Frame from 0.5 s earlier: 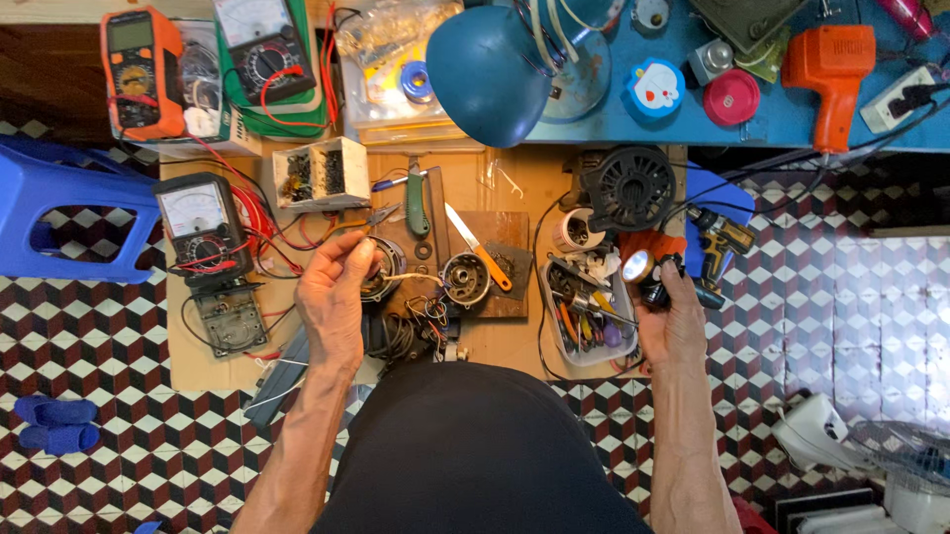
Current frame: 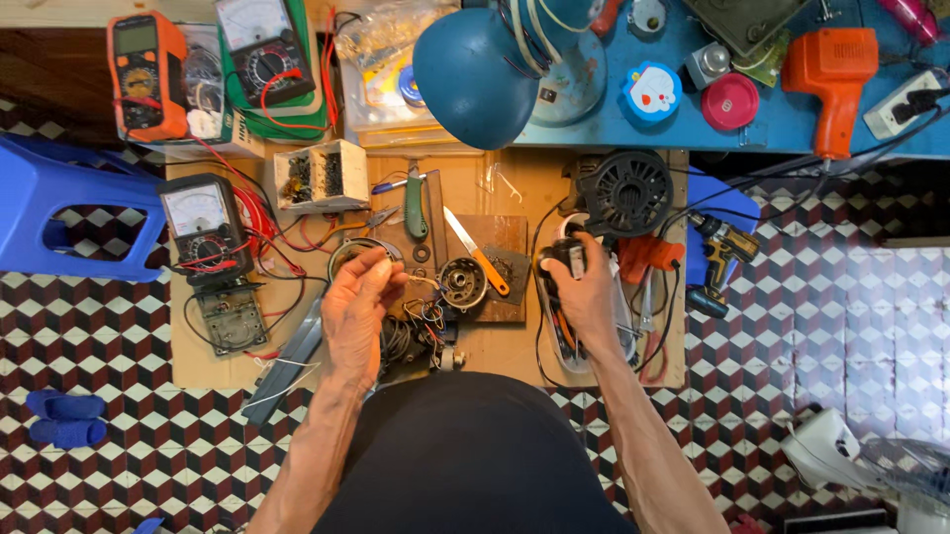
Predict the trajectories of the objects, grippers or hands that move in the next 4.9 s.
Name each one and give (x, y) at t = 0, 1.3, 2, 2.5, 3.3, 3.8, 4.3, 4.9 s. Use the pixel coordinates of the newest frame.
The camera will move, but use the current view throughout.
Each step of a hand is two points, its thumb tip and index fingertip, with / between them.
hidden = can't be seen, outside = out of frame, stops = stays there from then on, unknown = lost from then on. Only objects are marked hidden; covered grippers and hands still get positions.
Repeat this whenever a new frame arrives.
small black headlamp flashlight: (566, 258) (491, 221) stops
motor rotor with steel shaft: hidden (567, 291) (547, 337) (507, 284) (504, 272) (496, 266) (491, 260) (486, 261)
small metal bushing: hidden (448, 252) (443, 217) (450, 207) hidden hidden hidden hidden
left hand: (380, 268)/(382, 254) (428, 255)/(448, 249) (427, 215)/(442, 217) (433, 207)/(450, 196) (439, 214)/(449, 210) (454, 234)/(471, 230) (460, 248)/(483, 243) (463, 247)/(479, 248)
right hand: (553, 269)/(575, 245) (583, 271)/(559, 294) (554, 324)/(542, 329) (495, 300)/(519, 276) (496, 297)/(518, 264) (500, 279)/(505, 271) (500, 271)/(497, 267) (490, 278)/(491, 266)

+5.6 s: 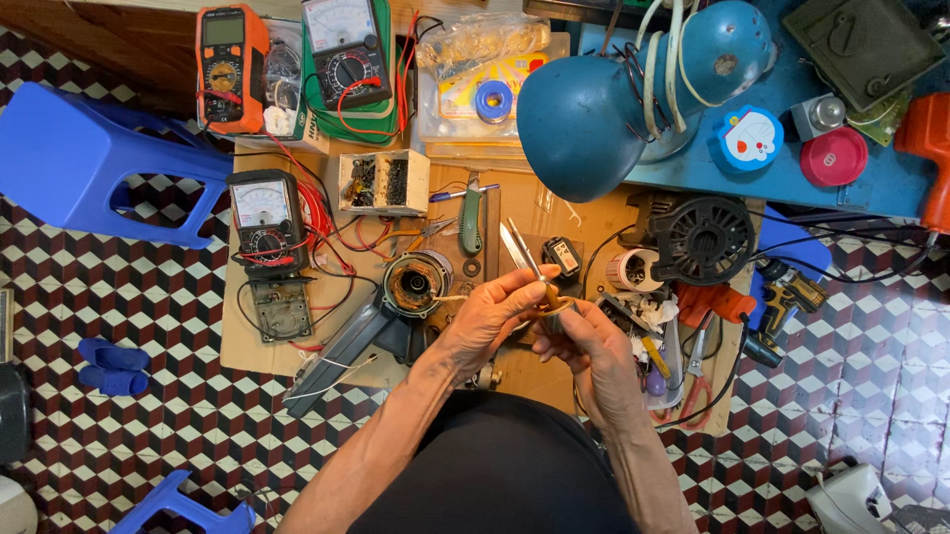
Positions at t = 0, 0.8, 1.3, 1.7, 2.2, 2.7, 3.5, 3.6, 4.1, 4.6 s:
motor rotor with steel shaft: (552, 304) (554, 286) (551, 295) (554, 296) (554, 298) (541, 293) stops
left hand: (533, 289)/(556, 274) (562, 307)/(561, 284) (559, 315)/(551, 283) (564, 314)/(553, 285) (568, 316)/(557, 288) (555, 311)/(537, 272) (540, 318)/(529, 276) stops
right hand: (572, 315)/(552, 310) (596, 278)/(573, 286) (572, 285)/(558, 281) (578, 285)/(562, 290) (580, 288)/(565, 292) (567, 292)/(557, 277) (546, 293)/(544, 281) stops

